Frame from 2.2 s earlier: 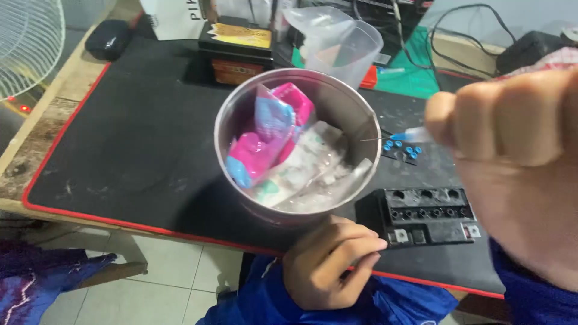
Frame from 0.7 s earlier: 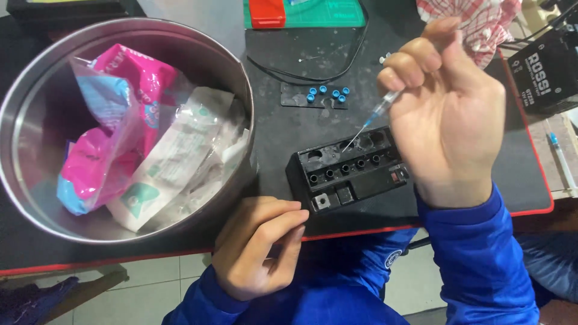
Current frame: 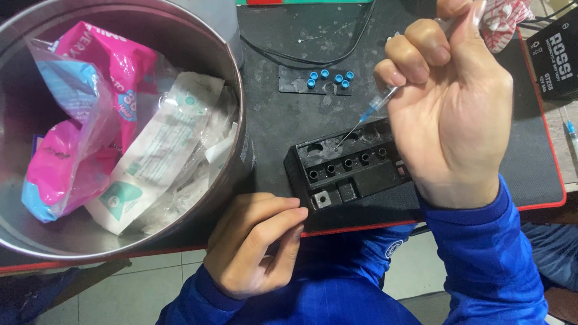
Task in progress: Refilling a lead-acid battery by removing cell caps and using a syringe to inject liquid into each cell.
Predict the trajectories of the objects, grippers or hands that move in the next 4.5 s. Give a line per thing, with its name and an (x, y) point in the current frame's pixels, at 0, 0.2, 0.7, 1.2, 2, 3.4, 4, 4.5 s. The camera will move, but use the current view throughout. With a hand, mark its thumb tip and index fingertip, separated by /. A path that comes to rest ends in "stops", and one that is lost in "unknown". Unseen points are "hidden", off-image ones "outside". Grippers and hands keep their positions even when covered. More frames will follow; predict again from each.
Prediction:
large clear syringe with blue needle hub: (402, 81) (404, 80) (405, 80) (410, 75) outside hidden hidden hidden
left hand: (299, 223)/(302, 212) (299, 222)/(300, 211) (298, 221)/(300, 211) (299, 223)/(301, 212) (275, 243)/(285, 231) (275, 240)/(284, 228) (269, 239)/(278, 228) (263, 245)/(276, 233)
right hand: (468, 8)/(454, 11) (467, 7)/(457, 14) (478, 8)/(465, 32) (499, 1)/(468, 55) outside unknown

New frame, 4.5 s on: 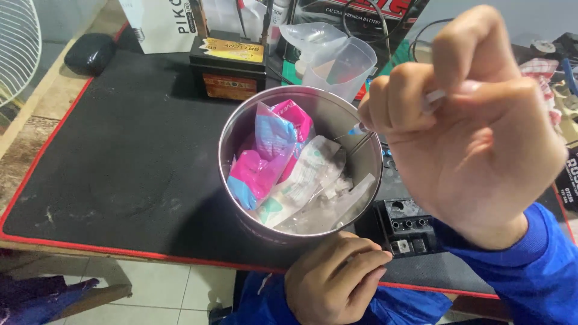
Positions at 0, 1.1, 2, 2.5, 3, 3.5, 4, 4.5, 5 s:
large clear syringe with blue needle hub: (397, 112) (396, 131) (400, 115) (478, 166) (538, 205) (493, 210) (487, 215) (485, 213) (464, 219)
left hand: (379, 260)/(386, 254) (376, 261)/(383, 255) (376, 263)/(381, 257) (402, 271)/(395, 249) (410, 262)/(387, 197) (411, 265)/(391, 195) (413, 265)/(390, 196) (413, 269)/(393, 195) (429, 240)/(438, 219)
right hand: (460, 95)/(448, 82) (456, 103)/(437, 104) (486, 75)/(442, 85) unknown

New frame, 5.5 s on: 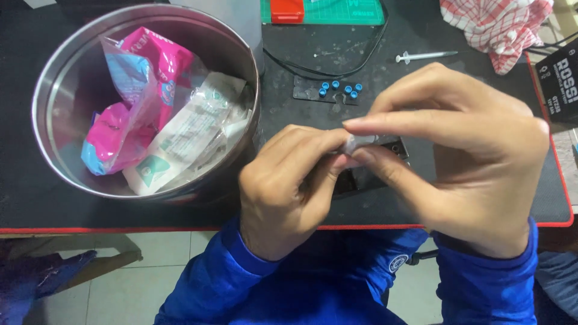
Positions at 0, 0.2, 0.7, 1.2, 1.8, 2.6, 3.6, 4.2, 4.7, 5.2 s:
left hand: (342, 151)/(349, 142) (340, 149)/(348, 139) (338, 147)/(347, 143) (340, 147)/(346, 148) (342, 148)/(347, 146) (341, 150)/(352, 144) (341, 151)/(353, 148) (341, 152)/(350, 144) (337, 153)/(338, 153) (309, 263)/(293, 281)
right hand: (347, 139)/(352, 122) (343, 136)/(346, 129) (363, 125)/(330, 132) (383, 109)/(369, 117) (385, 130)/(376, 108) (365, 112)/(358, 126) (375, 110)/(371, 125) (365, 121)/(360, 135) (348, 140)/(335, 137) (360, 145)/(340, 152)

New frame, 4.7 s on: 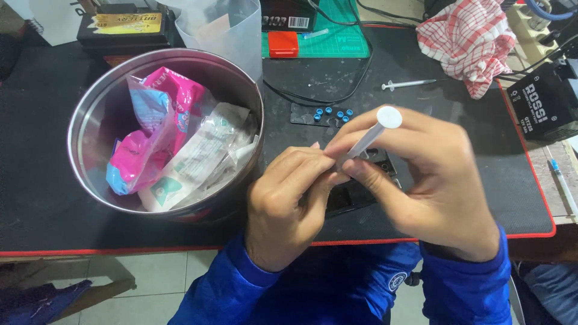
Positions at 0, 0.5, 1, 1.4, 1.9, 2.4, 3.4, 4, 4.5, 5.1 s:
large clear syringe with blue needle hub: (349, 158) (350, 163) (409, 160) (424, 64) (195, 81) (113, 102) (194, 74) (147, 76) (172, 108) (184, 91)
round metal tin with plastic wrappers: (167, 135) (167, 135) (164, 145) (183, 139) (173, 146) (176, 151) (169, 146) (151, 149) stops
left hand: (333, 170)/(334, 170) (312, 270)/(297, 287) (236, 225)/(73, 205) (244, 219)/(100, 171) (226, 235)/(92, 159) (228, 232)/(90, 151) (225, 240)/(82, 155) (197, 253)/(82, 151) (202, 252)/(80, 154) (204, 250)/(84, 153)
right hand: (342, 157)/(330, 155) (352, 162)/(335, 168) (426, 154)/(412, 151) (522, 68)/(491, 73) (206, 59)/(276, 84) unknown

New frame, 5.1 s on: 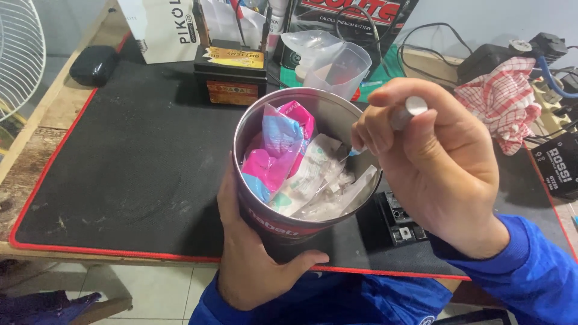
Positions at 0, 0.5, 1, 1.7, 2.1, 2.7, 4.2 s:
large clear syringe with blue needle hub: (388, 125) (398, 128) (402, 123) (411, 139) (418, 124) (421, 147) (410, 107)
left hand: (327, 259)/(231, 161) (328, 259)/(231, 162) (328, 259)/(233, 163) (324, 259)/(231, 163) (315, 260)/(231, 164) (315, 256)/(229, 164) (316, 252)/(228, 162)
right hand: (419, 118)/(376, 98) (429, 122)/(409, 90) (446, 109)/(398, 96) (397, 129)/(359, 134) (397, 124)/(377, 140) (497, 120)/(455, 154) (486, 69)/(430, 98)

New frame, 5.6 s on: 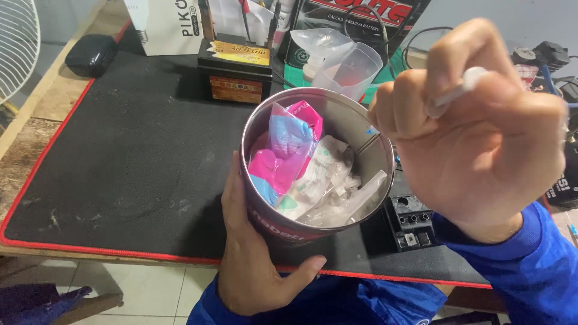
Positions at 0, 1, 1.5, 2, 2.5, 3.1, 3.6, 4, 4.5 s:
large clear syringe with blue needle hub: (423, 110) (444, 117) (430, 123) (427, 106) (416, 99) (409, 124) (532, 174) (503, 194) (489, 205)
round metal tin with plastic wrappers: (316, 168) (316, 167) (316, 166) (316, 167) (315, 166) (315, 167) (304, 159) (278, 152) (281, 153)
left hand: (321, 258)/(235, 162) (323, 257)/(235, 163) (322, 257)/(235, 162) (320, 257)/(236, 163) (321, 257)/(235, 164) (321, 256)/(235, 163) (321, 258)/(273, 183) (303, 247)/(226, 196) (294, 252)/(224, 212)
right hand: (482, 93)/(442, 98) (529, 97)/(472, 92) (480, 129)/(449, 126) (470, 91)/(422, 94) (454, 81)/(406, 77) (449, 116)/(441, 113) outside (516, 203)/(530, 185) (502, 213)/(510, 199)

